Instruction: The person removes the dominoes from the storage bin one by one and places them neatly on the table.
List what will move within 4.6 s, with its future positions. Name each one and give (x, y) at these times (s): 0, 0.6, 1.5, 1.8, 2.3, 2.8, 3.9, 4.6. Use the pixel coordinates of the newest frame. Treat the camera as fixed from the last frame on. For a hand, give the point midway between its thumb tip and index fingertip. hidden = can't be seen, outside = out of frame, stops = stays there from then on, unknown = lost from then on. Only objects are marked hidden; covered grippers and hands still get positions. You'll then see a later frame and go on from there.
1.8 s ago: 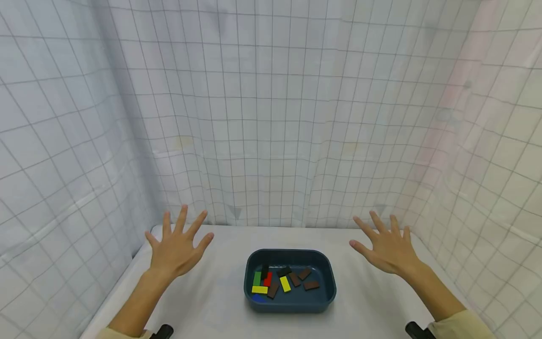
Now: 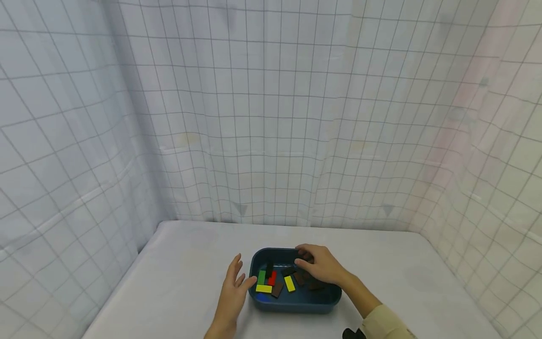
brown domino: (300, 280) (300, 275) (299, 275) (298, 271) (298, 264) (307, 256) (349, 259) (358, 272)
left hand: (238, 261) (244, 277) stops
right hand: (286, 254) (286, 274) (285, 276) (285, 273) (284, 265) (295, 254) (339, 254) (348, 267)

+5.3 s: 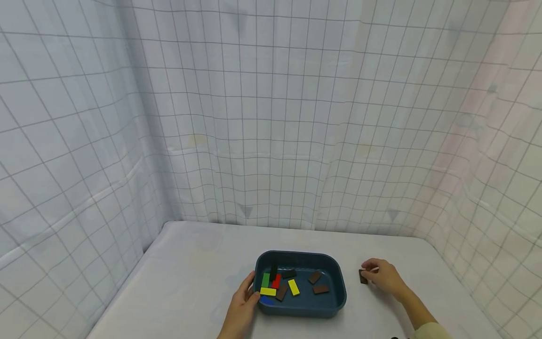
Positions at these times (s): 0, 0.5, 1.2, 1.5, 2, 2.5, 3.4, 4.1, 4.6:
brown domino: (314, 278) (314, 278) (314, 278) (314, 278) (314, 278) (314, 276) (313, 273) (321, 260) (333, 258)
right hand: (353, 270) (344, 261) (312, 254) (305, 258) (297, 266) (299, 276) (295, 272) (307, 257) (320, 253)

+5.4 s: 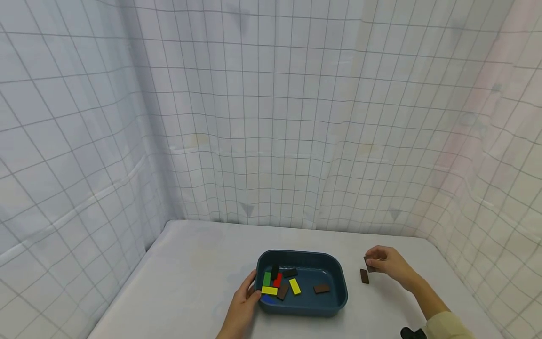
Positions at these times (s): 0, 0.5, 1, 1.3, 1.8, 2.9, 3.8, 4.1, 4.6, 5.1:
brown domino: (369, 264) (377, 275) stops
right hand: (356, 259) (364, 270) (363, 271) (365, 272) (364, 269) (322, 255) (302, 284) (304, 288) (304, 289) (299, 280)

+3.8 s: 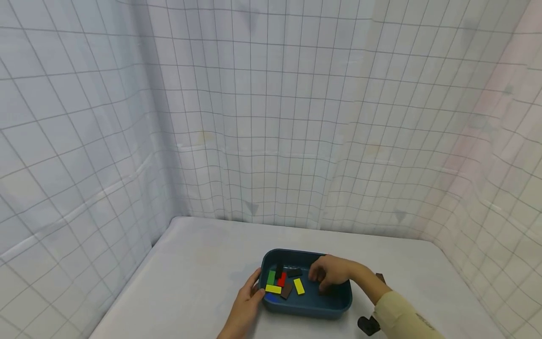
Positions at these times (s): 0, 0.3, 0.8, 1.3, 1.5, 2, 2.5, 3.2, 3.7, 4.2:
brown domino: (325, 288) (326, 288) (322, 284) (322, 281) (323, 277) (327, 262) (342, 258) (359, 261) (367, 264) (376, 267)
right hand: (306, 284) (308, 288) (308, 288) (304, 279) (304, 274) (312, 257) (329, 253) (346, 255) (354, 258) (362, 260)

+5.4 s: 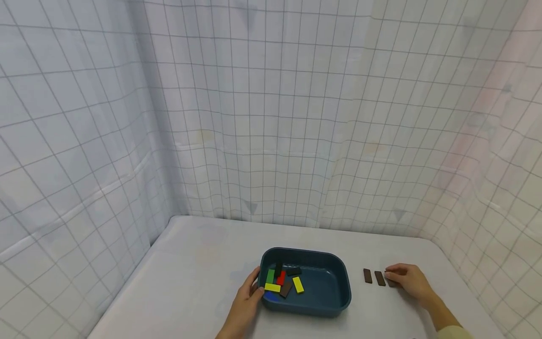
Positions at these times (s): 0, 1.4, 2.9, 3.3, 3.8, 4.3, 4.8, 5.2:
right hand: (376, 271) (379, 263) (324, 253) (306, 255) (289, 268) (288, 280) (291, 279) (290, 270)

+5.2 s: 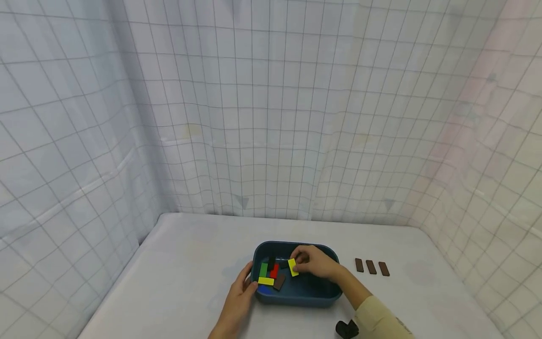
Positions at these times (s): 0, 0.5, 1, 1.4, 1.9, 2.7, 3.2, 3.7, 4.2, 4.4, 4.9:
yellow domino: (293, 267) (297, 252) (310, 246) (331, 246) (347, 246) (360, 252) (381, 260) (397, 270) stops
right hand: (283, 264) (286, 250) (300, 242) (321, 240) (336, 241) (351, 247) (371, 255) (388, 265) (388, 265) (390, 264) (387, 252)

